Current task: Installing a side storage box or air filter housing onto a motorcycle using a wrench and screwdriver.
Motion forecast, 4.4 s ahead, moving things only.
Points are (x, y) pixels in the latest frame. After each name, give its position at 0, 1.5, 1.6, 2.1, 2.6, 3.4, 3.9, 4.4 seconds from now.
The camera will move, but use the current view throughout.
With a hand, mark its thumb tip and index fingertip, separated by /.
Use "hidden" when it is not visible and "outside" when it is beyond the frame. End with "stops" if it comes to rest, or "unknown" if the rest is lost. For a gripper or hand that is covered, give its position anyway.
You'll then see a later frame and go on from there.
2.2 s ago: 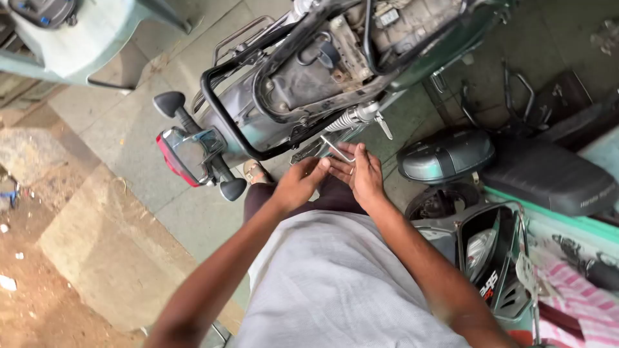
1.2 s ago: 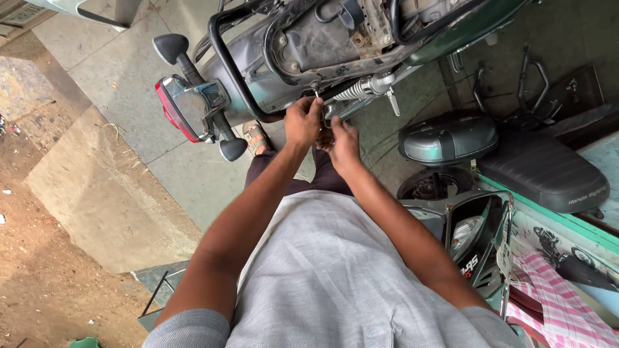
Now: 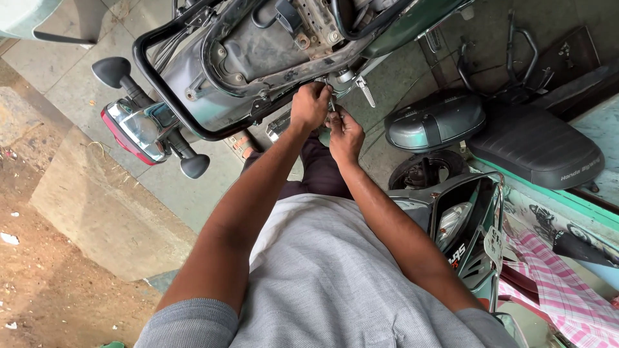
small silver L-shaped wrench: (332, 102) (333, 106) (340, 111) outside outside outside outside outside
left hand: (330, 87)/(327, 94) (327, 91)/(326, 99) (325, 99)/(328, 108) outside outside outside outside outside
right hand: (332, 112)/(331, 107) (338, 114)/(335, 124) (343, 111)/(340, 112) outside outside outside outside outside

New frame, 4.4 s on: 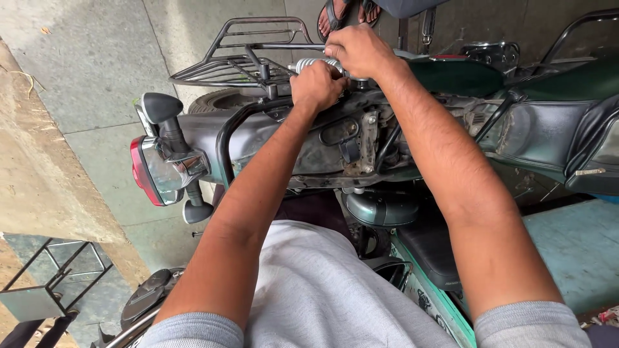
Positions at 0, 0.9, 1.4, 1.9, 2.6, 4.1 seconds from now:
small silver L-shaped wrench: (341, 68) (345, 60) (342, 54) hidden hidden hidden
left hand: (348, 82)/(340, 79) (350, 83)/(340, 80) (352, 75)/(344, 72) (327, 286)/(321, 266) (238, 319)/(239, 310) (286, 301)/(276, 288)
right hand: (328, 49)/(330, 48) (334, 51)/(347, 42) (333, 39)/(344, 32) outside (398, 185)/(395, 175) (327, 253)/(324, 248)

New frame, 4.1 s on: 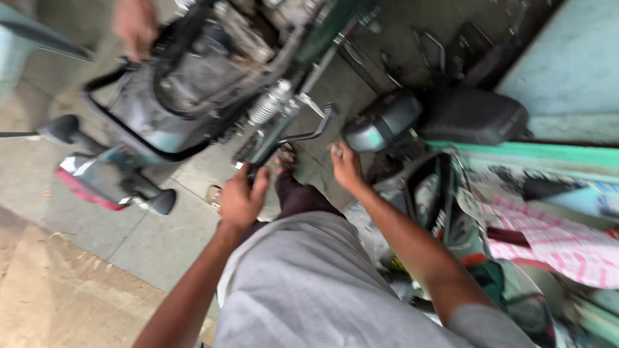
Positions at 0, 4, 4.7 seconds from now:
black bent metal mounting bracket: (288, 139) (254, 202) (263, 216)
black and green side storage box: (381, 121) (384, 123) (385, 108)
left hand: (268, 169)/(259, 172) (261, 258)/(249, 260) (281, 260)/(271, 265)
right hand: (332, 149)/(328, 149) (401, 118)/(407, 126) (388, 106)/(392, 105)

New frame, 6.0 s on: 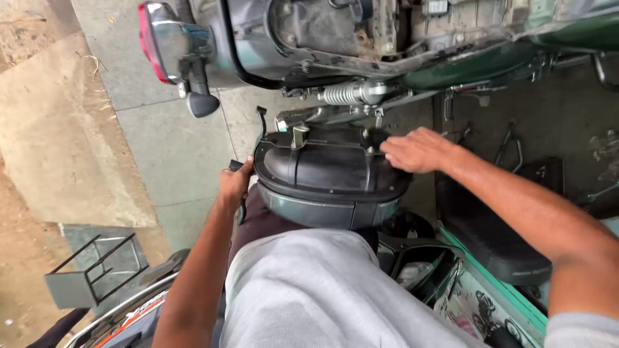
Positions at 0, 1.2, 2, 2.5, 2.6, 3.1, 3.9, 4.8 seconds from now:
small silver L-shaped wrench: hidden hidden hidden (379, 177) (368, 174) (372, 170) (377, 157) (377, 153)
black bent metal mounting bracket: (250, 162) (225, 177) (341, 179) (322, 120) (310, 109) (311, 108) (313, 98) (310, 98)
black and green side storage box: (331, 177) (346, 149) (337, 170) stops
left hand: (249, 155)/(253, 171) (233, 225)/(212, 216) (300, 210)/(287, 185) (282, 149)/(269, 122) (275, 146)/(260, 120) (280, 140)/(265, 123) (275, 137)/(261, 121) (279, 135)/(264, 121)
right hand: (389, 157)/(390, 150) (414, 121)/(411, 112) (400, 177)/(387, 172) (380, 118)/(364, 122) (369, 118)/(354, 121) (363, 115)/(356, 123) (366, 109)/(369, 113) (370, 111)/(369, 113)

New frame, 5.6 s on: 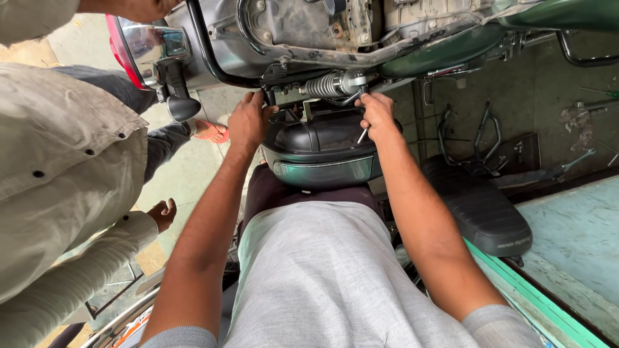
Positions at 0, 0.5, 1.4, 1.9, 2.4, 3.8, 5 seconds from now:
black and green side storage box: (324, 147) (324, 147) (324, 147) (324, 147) (337, 152) (330, 145) (324, 143)
left hand: (275, 108)/(262, 97) (276, 108)/(262, 95) (277, 104)/(265, 88) (279, 106)/(265, 90) (276, 110)/(267, 91) (286, 100)/(271, 93) (280, 101)/(264, 88)
right hand: (363, 94)/(359, 96) (363, 93)/(360, 94) (350, 156)/(355, 138) (365, 124)/(374, 121) (400, 115)/(387, 118) (374, 102)/(385, 105) (371, 108)/(374, 114)

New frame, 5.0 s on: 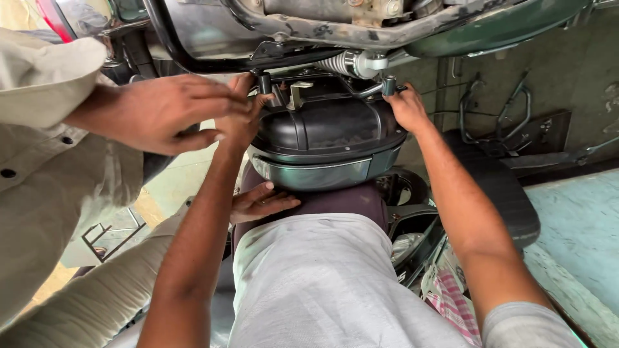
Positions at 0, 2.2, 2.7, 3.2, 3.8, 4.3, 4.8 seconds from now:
black bent metal mounting bracket: (314, 56) (306, 54) (293, 58) (251, 78) (208, 103) (348, 156) hidden
black and green side storage box: (327, 135) (324, 126) (326, 127) (323, 140) (320, 138) (354, 142) (354, 142)
left hand: (272, 93)/(254, 75) (253, 83)/(242, 65) (240, 92)/(234, 67) (244, 128)/(246, 100) (275, 159)/(273, 133) (310, 289)/(289, 235) outside

